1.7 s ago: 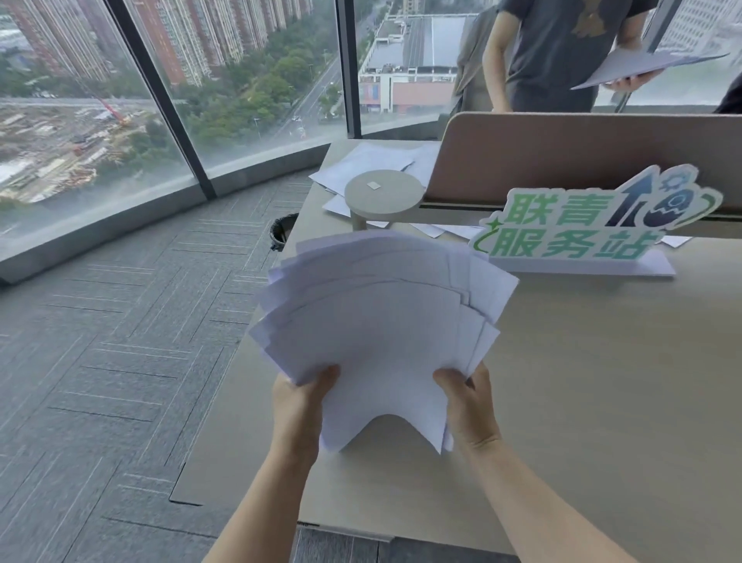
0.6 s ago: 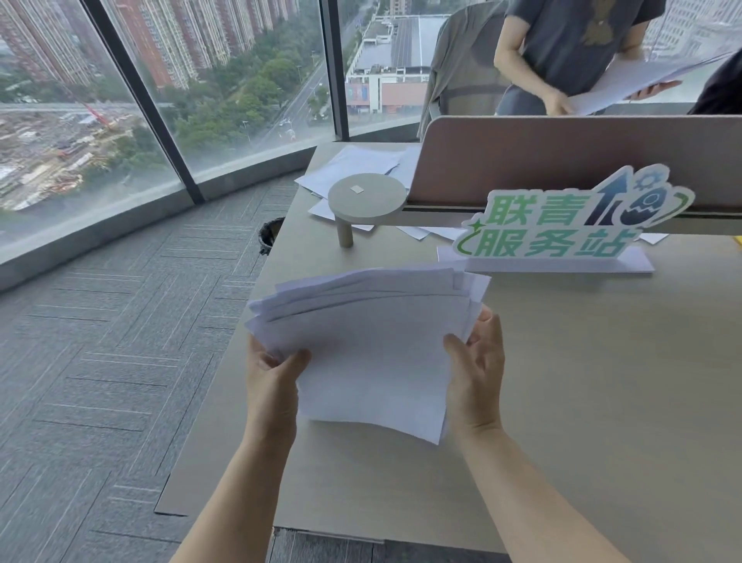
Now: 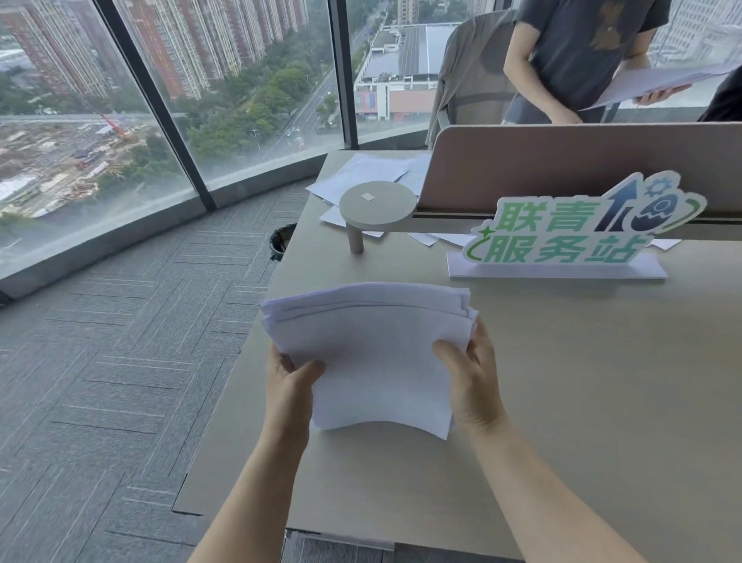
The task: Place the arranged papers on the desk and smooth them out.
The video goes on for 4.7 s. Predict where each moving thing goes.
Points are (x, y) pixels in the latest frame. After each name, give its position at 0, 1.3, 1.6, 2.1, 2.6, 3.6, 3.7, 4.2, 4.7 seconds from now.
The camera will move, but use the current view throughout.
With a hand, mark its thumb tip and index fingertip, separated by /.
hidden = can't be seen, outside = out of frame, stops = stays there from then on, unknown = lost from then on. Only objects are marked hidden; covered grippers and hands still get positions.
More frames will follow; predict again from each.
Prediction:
stack of white paper sheets: (376, 360) (386, 369) (387, 362) (387, 346) (387, 356) (389, 368) (394, 376) (399, 389) (395, 392)
left hand: (322, 369)/(314, 337) (336, 406)/(336, 384) (343, 413)/(341, 394) (345, 401)/(343, 392) (348, 400)/(345, 379) (342, 347)/(350, 349) (347, 360)/(355, 362) (311, 364)/(314, 348) (321, 377)/(315, 359)
right hand: (434, 347)/(426, 319) (447, 399)/(436, 382) (436, 407)/(425, 389) (429, 398)/(432, 399) (425, 389)/(419, 375) (456, 370)/(473, 330) (456, 378)/(461, 358) (462, 393)/(461, 393) (462, 394)/(460, 378)

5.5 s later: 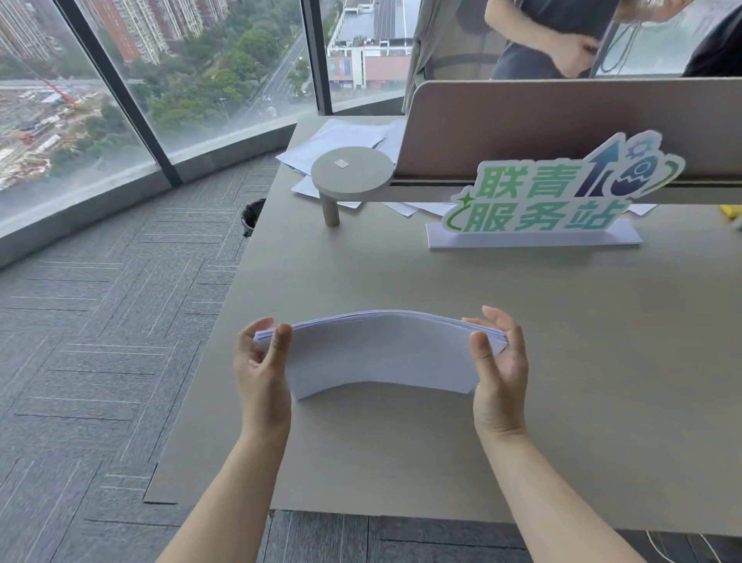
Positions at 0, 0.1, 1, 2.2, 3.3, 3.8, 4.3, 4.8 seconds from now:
stack of white paper sheets: (383, 349) (382, 347) (382, 350) (392, 350) (364, 357) (327, 356) (331, 362) (333, 365)
left hand: (282, 326)/(276, 320) (279, 312)/(281, 316) (314, 340)/(286, 317) (329, 382)/(324, 374) (314, 405)/(315, 383) (298, 406)/(296, 388) (236, 397)/(231, 383) (266, 381)/(283, 366)
right hand: (477, 329)/(482, 310) (488, 319)/(473, 312) (459, 344)/(463, 324) (455, 374)/(451, 367) (468, 330)/(465, 325) (350, 369)/(350, 369) (362, 389)/(347, 374) (375, 374)/(358, 365)

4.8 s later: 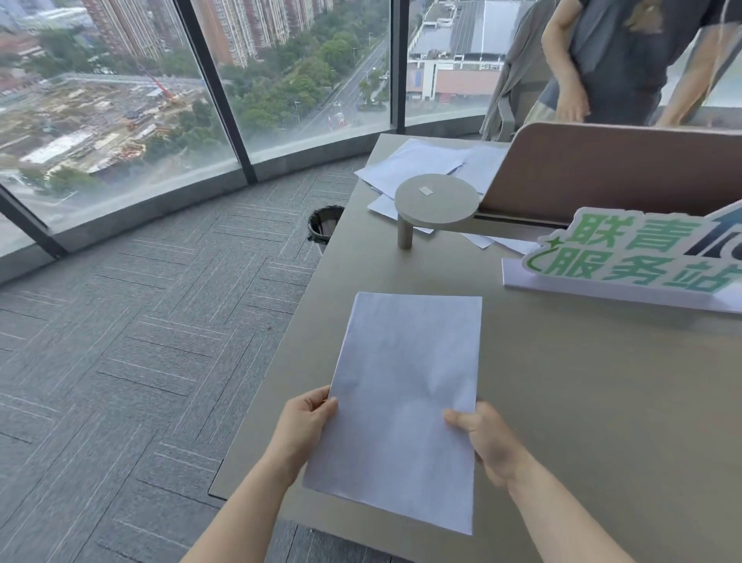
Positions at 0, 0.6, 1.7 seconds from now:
stack of white paper sheets: (403, 400) (388, 370) (349, 349)
left hand: (337, 405)/(354, 393) (329, 378)/(343, 364) (298, 350)/(311, 343)
right hand: (445, 418)/(428, 405) (436, 383)/(430, 375) (396, 362)/(390, 358)

